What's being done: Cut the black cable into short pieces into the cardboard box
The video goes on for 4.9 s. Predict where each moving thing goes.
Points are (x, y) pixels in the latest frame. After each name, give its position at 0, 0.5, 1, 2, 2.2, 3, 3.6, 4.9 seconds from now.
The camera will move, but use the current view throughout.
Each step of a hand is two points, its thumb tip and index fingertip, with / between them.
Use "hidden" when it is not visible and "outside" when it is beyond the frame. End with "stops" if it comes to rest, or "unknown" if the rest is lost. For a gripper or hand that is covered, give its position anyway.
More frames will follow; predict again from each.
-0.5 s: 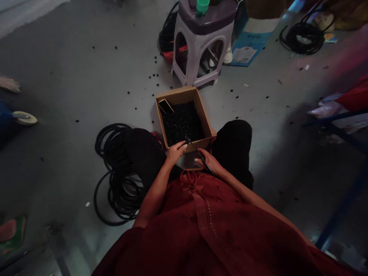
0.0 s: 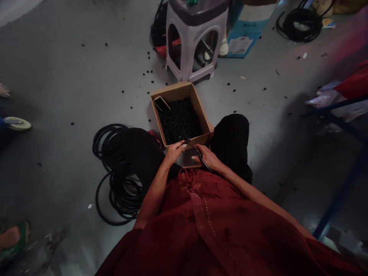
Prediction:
black scissors: (197, 152) (196, 151) (195, 151) (193, 150) (193, 150) (192, 150) (193, 151) (200, 137)
right hand: (193, 157)/(194, 147) (192, 155)/(193, 148) (193, 154)/(193, 150) (190, 154)/(191, 150) (190, 154)/(191, 151) (191, 153)/(192, 151) (191, 152)/(192, 152) (191, 144)/(193, 136)

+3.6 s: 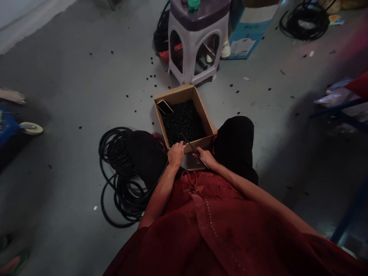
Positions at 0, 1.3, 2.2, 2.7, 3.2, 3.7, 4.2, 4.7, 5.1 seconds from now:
black scissors: (196, 153) (202, 139) (198, 152) (198, 154) (198, 154) (198, 154) stops
left hand: (185, 146)/(184, 142) (194, 151)/(190, 145) (181, 146)/(181, 140) (182, 147)/(182, 141) (183, 147)/(183, 141) (183, 147)/(183, 142) (184, 148)/(185, 143) (183, 147)/(184, 145) (182, 148)/(181, 145)
right hand: (194, 154)/(195, 154) (194, 145)/(196, 138) (194, 157)/(194, 150) (193, 159)/(194, 150) (193, 159)/(193, 151) (193, 157)/(194, 151) (194, 157)/(196, 155) (193, 157)/(194, 154) (190, 157)/(191, 153)

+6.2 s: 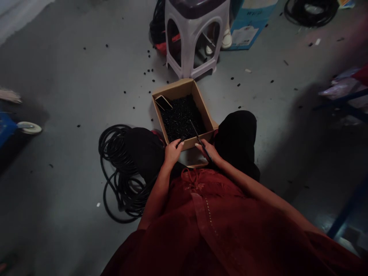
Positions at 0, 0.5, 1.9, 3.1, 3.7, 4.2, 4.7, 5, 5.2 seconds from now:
black scissors: (201, 143) (198, 149) (198, 154) (198, 152) (198, 152) (198, 152) (198, 150) (195, 149) (199, 144)
left hand: (182, 143)/(182, 139) (180, 142)/(182, 138) (185, 146)/(187, 145) (187, 148)/(186, 142) (182, 146)/(182, 143) (183, 146)/(184, 143) (184, 146)/(186, 143) stops
right hand: (196, 145)/(197, 145) (193, 152)/(194, 147) (192, 158)/(193, 149) (193, 154)/(195, 151) (192, 156)/(193, 149) (193, 155)/(193, 148) (194, 154)/(196, 150) (193, 152)/(195, 150) (195, 148)/(197, 148)

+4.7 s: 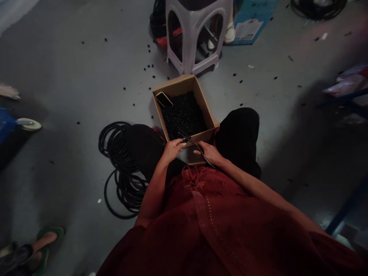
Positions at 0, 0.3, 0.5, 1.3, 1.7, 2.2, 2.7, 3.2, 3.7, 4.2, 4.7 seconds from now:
black scissors: (198, 148) (196, 146) (200, 141) (200, 137) (201, 133) (199, 141) (198, 148) stops
left hand: (185, 143)/(186, 141) (188, 146)/(190, 144) (187, 144)/(188, 143) (190, 146)/(192, 143) (189, 146)/(193, 146) (180, 140)/(180, 135) (181, 140)/(182, 135) (181, 141)/(182, 135) (182, 141)/(184, 136) stops
right hand: (194, 151)/(196, 148) (193, 150)/(196, 148) (196, 146)/(197, 145) (193, 142)/(195, 136) (194, 139)/(196, 132) (194, 148)/(195, 141) (193, 154)/(195, 146) (194, 153)/(195, 145) (194, 154)/(195, 145) (193, 151)/(194, 144) (195, 150)/(196, 147)

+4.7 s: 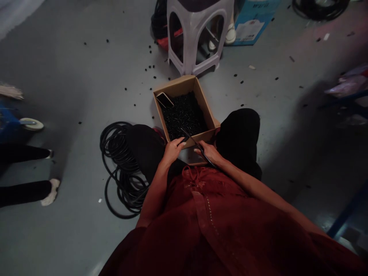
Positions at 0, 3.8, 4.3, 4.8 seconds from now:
black scissors: (199, 147) hidden hidden (195, 86)
coiled black cable: (122, 167) (120, 144) (118, 142) (122, 128)
left hand: (184, 143)/(187, 138) (190, 94)/(193, 99) (180, 89)/(183, 95) (173, 80)/(175, 81)

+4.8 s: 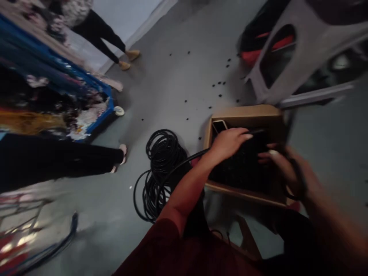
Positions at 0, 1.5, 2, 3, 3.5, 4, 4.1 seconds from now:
black scissors: (289, 157) (276, 155) (275, 156) (274, 154) (271, 155) stops
coiled black cable: (162, 170) (192, 151) (194, 151) (198, 150) (193, 151) stops
left hand: (250, 135)/(252, 135) (262, 130)/(262, 123) (261, 136)/(260, 127) (266, 133)/(264, 139) (258, 137)/(257, 134) stops
right hand: (265, 152)/(264, 148) (263, 155)/(267, 147) (260, 154)/(268, 145) (268, 152)/(269, 150) (261, 156)/(264, 150) stops

